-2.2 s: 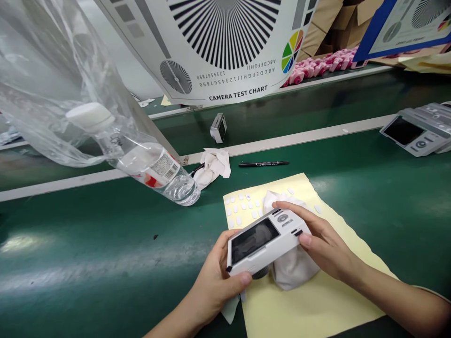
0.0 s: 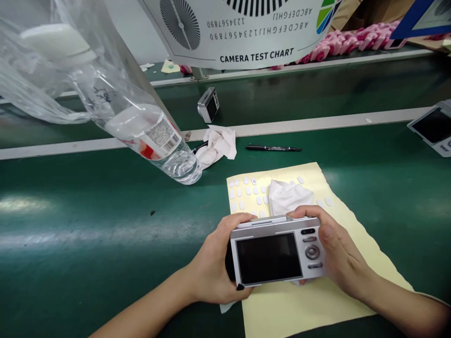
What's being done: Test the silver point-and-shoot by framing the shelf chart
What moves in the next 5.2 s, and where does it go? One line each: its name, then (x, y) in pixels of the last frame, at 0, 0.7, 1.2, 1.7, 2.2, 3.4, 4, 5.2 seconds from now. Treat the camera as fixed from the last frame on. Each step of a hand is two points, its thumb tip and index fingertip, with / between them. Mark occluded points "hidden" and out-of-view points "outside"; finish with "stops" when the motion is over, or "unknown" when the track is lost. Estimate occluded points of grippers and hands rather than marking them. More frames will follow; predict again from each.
silver point-and-shoot camera: (278, 251) (279, 258) (281, 262) (281, 259) (280, 252) (274, 253) stops
left hand: (252, 277)/(255, 218) (255, 286)/(257, 222) (258, 297)/(257, 228) (267, 299)/(259, 230) (258, 298)/(251, 218) (245, 287)/(249, 222) (250, 294)/(247, 221) (254, 297)/(248, 224)
right hand: (316, 219)/(291, 221) (324, 232)/(298, 227) (331, 241)/(301, 231) (296, 240)/(292, 226) (298, 233)/(291, 206) (309, 255)/(290, 212) (307, 253)/(290, 220) (303, 246)/(286, 215)

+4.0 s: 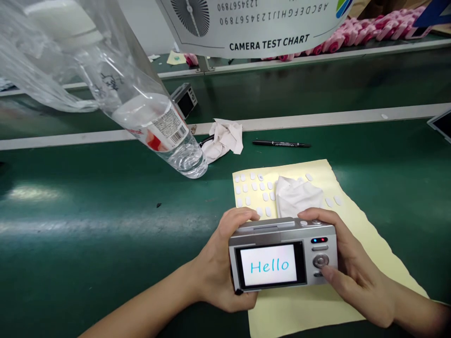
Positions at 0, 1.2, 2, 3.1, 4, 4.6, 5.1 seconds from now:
left hand: (256, 289)/(256, 216) (260, 293)/(257, 220) (260, 292)/(257, 219) (259, 292)/(256, 218) (259, 281)/(259, 219) stops
right hand: (318, 252)/(301, 218) (313, 244)/(295, 212) (314, 242)/(295, 212) (312, 244)/(295, 213) (307, 235)/(299, 212) (305, 236)/(298, 216) (307, 231)/(297, 217)

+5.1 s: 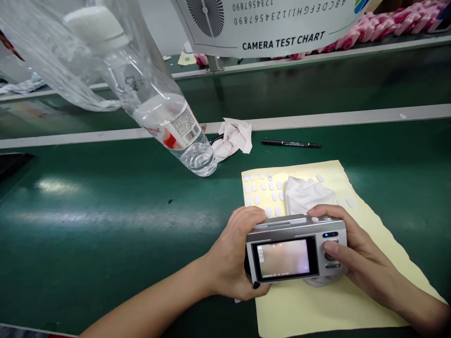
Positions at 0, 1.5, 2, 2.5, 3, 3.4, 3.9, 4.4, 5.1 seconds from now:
silver point-and-shoot camera: (296, 250) (296, 251) (295, 249) (295, 249) (294, 249) (298, 252) (307, 278) (289, 283) (304, 270)
left hand: (270, 280)/(274, 220) (271, 282)/(272, 219) (268, 279)/(268, 216) (267, 280)/(267, 216) (268, 280)/(268, 215) (279, 286)/(284, 219) (283, 311)/(321, 220) (203, 286)/(267, 229) outside/(277, 231)
right hand: (319, 232)/(308, 218) (320, 232)/(309, 212) (321, 226)/(305, 206) (319, 227)/(303, 206) (320, 227)/(303, 207) (320, 225)/(306, 212) (318, 232)/(295, 217) (329, 241)/(303, 227) (336, 232)/(323, 218)

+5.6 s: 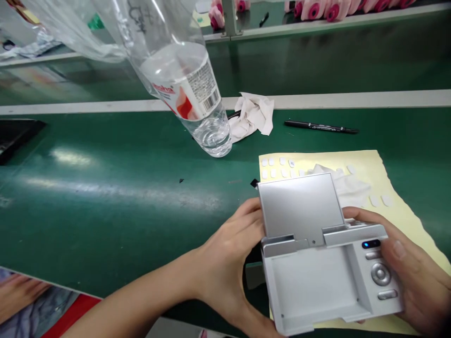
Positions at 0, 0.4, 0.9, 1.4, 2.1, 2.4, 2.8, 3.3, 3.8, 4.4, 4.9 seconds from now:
silver point-and-shoot camera: (328, 269) (331, 269) (325, 269) (329, 302) outside outside (293, 289) (295, 310) hidden hidden hidden
left hand: outside/(307, 234) outside/(313, 225) outside/(316, 244) outside/(317, 265) outside/(287, 228) (270, 319)/(294, 236) (202, 198)/(277, 185) unknown
right hand: (376, 227)/(339, 217) (381, 238)/(348, 217) (338, 270)/(336, 221) (353, 279)/(354, 230) (424, 264)/(332, 223) (399, 258)/(324, 215) (352, 298)/(320, 230) (343, 256)/(313, 227) unknown

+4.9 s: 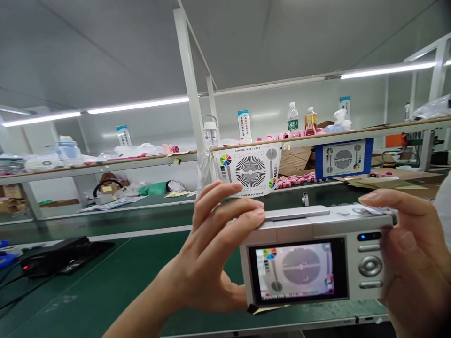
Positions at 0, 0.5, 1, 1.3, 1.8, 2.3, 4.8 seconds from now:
silver point-and-shoot camera: (316, 258) (349, 290) (336, 277) (335, 275) (333, 274) (319, 257) hidden
left hand: (272, 272)/(268, 219) (297, 310)/(286, 240) (287, 289)/(277, 230) (284, 282)/(276, 228) (282, 287)/(272, 230) (273, 259)/(272, 219) unknown
right hand: (390, 221)/(363, 199) (437, 229)/(401, 226) (418, 222)/(392, 222) (413, 222)/(386, 216) (401, 223)/(383, 221) (373, 221)/(356, 216) (254, 283)/(253, 287)

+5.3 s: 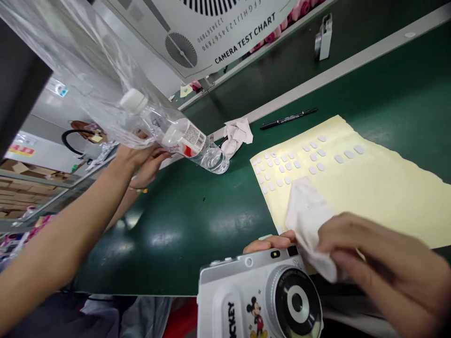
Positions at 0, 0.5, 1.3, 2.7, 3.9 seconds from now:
white wiping cloth: (310, 223) (316, 198) (316, 198) hidden hidden

